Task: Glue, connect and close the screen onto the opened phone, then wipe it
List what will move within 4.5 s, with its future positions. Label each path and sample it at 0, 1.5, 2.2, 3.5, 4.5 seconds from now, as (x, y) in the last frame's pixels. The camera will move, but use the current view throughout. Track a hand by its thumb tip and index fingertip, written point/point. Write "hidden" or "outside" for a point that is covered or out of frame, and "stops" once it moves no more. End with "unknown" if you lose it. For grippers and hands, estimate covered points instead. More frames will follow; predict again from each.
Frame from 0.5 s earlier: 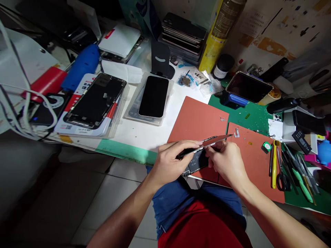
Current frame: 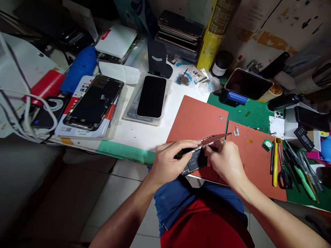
opened phone with raised screen: (198, 157) (206, 154) (210, 154) (206, 152) (205, 152)
left hand: (191, 149)/(199, 147) (188, 148)/(195, 147) (189, 150)/(195, 148) (187, 148)/(194, 142) (189, 145)/(191, 140)
right hand: (207, 147)/(204, 153) (233, 137)/(226, 136) (236, 137)/(229, 139) (242, 129)/(234, 125) (239, 132)/(236, 128)

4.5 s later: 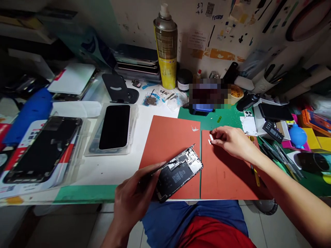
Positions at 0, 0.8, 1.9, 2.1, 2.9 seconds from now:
small metal bracket: (211, 138) (190, 156) (187, 156) (187, 156) hidden
right hand: (214, 140)/(211, 137) (194, 155)/(194, 157) (191, 155)/(186, 159) (192, 154)/(186, 159) (199, 170)/(190, 169)

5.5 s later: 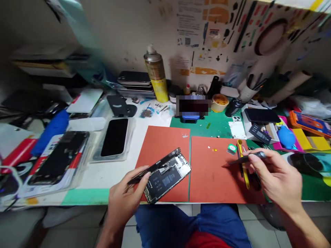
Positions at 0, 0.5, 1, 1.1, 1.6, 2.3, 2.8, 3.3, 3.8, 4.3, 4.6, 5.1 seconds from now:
opened phone with raised screen: (165, 176) (166, 176) (166, 176) (166, 176) (167, 176) (157, 184) stops
dark gray precision screwdriver: (247, 158) (236, 135) (229, 131) (228, 131) (227, 132) (184, 163) (181, 166) (181, 170) (181, 169) (180, 170) (181, 172) (178, 172)
left hand: (148, 173)/(146, 168) (146, 175)/(137, 159) (146, 178)/(148, 167) (147, 180)/(152, 170) (146, 182)/(155, 172) (154, 185)/(154, 182) stops
right hand: (248, 158)/(248, 153) (226, 136)/(243, 120) (220, 132)/(232, 119) (219, 132)/(232, 119) (218, 133)/(231, 120) (179, 168)/(189, 146) (177, 170)/(185, 151) (176, 177)/(186, 155) (176, 177)/(184, 155) (176, 177)/(184, 155) (175, 181)/(183, 156) (173, 179)/(180, 154)

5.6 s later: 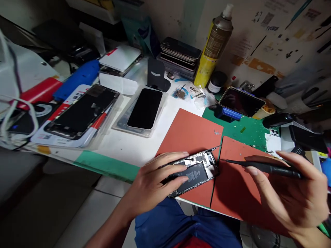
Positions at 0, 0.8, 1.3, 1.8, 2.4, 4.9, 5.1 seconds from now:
dark gray precision screwdriver: (266, 167) (241, 157) (237, 154) (231, 153) (229, 151) (311, 173) (290, 153)
left hand: (183, 173)/(186, 170) (180, 173)/(187, 169) (180, 172)/(187, 169) (180, 171)/(187, 167) (180, 170)/(188, 167) (170, 171)/(183, 164) unknown
right hand: (245, 172)/(277, 151) (228, 160)/(245, 142) (224, 158)/(240, 138) (224, 151)/(225, 151) (223, 152)/(222, 151) (286, 171)/(312, 162) (281, 153)/(299, 148)

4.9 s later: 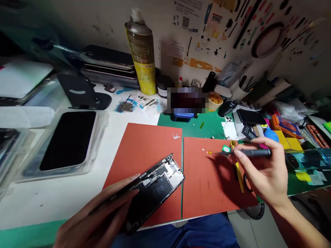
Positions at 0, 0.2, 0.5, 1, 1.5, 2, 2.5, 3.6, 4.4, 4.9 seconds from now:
opened phone with raised screen: (154, 192) (154, 191) (155, 191) (150, 194) (141, 203) stops
dark gray precision screwdriver: (247, 153) (233, 139) (226, 138) (209, 167) (177, 187) (175, 188) stops
right hand: (233, 157)/(246, 142) (227, 141)/(238, 132) (218, 140)/(227, 131) (205, 170)/(214, 153) (173, 193)/(184, 171) (170, 194)/(182, 172) (169, 194)/(181, 172) (169, 197)/(181, 174) stops

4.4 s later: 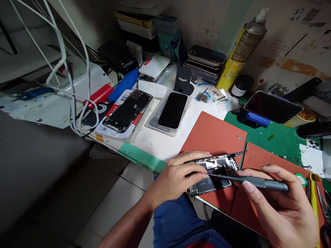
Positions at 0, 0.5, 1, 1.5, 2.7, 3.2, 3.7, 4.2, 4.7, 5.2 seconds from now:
dark gray precision screwdriver: (255, 182) (255, 182) (256, 182) (256, 183) (257, 183) (281, 180) (269, 173) (265, 171) (253, 160) (254, 163)
right hand: (247, 184)/(263, 172) (248, 184)/(263, 172) (248, 183)/(263, 172) (248, 185)/(263, 173) (249, 185)/(265, 174) (259, 187)/(288, 167) (253, 178)/(270, 158) (253, 174)/(263, 154) (248, 163)/(245, 155) (249, 165)/(247, 161)

